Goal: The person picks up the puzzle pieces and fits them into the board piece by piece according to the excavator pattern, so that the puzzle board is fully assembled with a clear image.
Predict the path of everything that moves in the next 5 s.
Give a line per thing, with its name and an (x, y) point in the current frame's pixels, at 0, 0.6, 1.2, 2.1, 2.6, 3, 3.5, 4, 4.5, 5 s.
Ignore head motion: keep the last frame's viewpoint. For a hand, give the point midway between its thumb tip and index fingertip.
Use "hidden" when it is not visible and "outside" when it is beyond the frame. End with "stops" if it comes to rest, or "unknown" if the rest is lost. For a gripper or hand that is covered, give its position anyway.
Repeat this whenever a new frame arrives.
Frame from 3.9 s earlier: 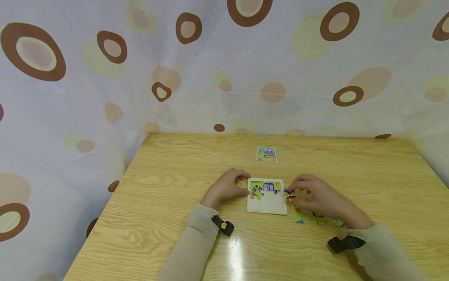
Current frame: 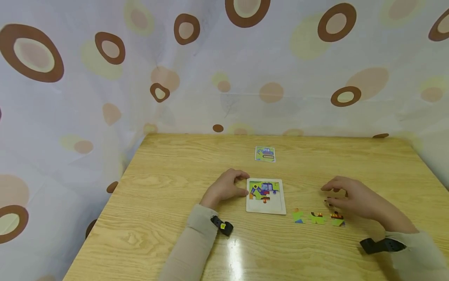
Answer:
purple puzzle piece with red stripe: (328, 204) (328, 204) (331, 200) (315, 190) (294, 190) (280, 194) (276, 195) stops
right hand: (324, 193) (332, 201) (331, 199) (316, 192) (296, 191) (284, 195) (277, 196) (276, 195) (276, 195) (280, 194)

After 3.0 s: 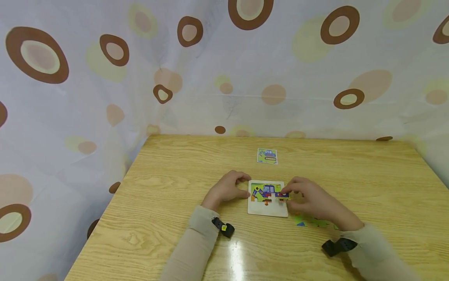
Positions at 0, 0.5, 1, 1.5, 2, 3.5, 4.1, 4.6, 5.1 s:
green puzzle piece with blue triangle and orange tip: (300, 221) (300, 221) (300, 221) (300, 221) (300, 221) (300, 221) (297, 217) (283, 209) (264, 207)
right hand: (286, 197) (278, 198) (278, 198) (278, 197) (282, 196) (299, 216) (297, 213) (284, 207) (267, 205)

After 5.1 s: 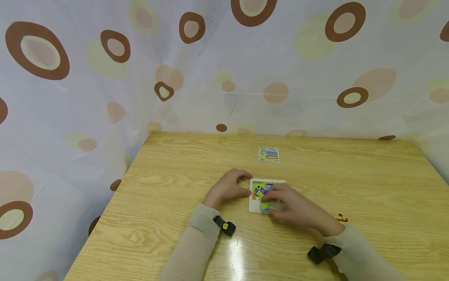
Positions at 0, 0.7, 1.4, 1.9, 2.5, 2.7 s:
right hand: (269, 204) (260, 203) (259, 204) (262, 202) (274, 202) (280, 201)

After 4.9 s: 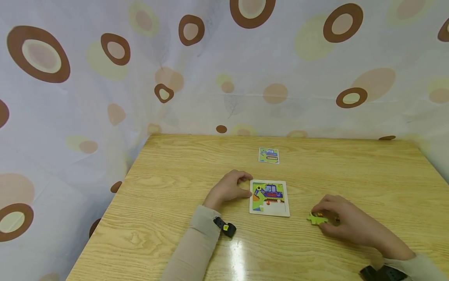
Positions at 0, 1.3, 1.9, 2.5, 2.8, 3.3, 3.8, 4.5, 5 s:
green puzzle piece with small track section: (317, 219) (273, 205) (269, 205) stops
right hand: (315, 216) (274, 205) (270, 206) (270, 206) (270, 206) (270, 206) (277, 201) (306, 206) (328, 213)

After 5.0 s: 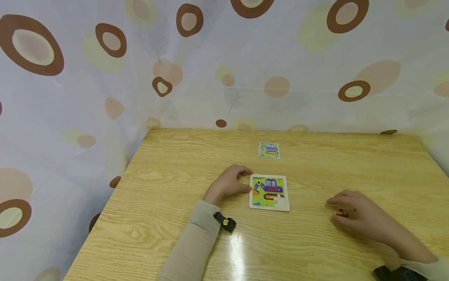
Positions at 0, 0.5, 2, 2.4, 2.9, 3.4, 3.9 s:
green puzzle piece with orange track and blue corner: (342, 214) (342, 217) (312, 211) (294, 208) (281, 203) stops
right hand: (329, 208) (338, 213) (311, 212) (295, 208) (283, 204) stops

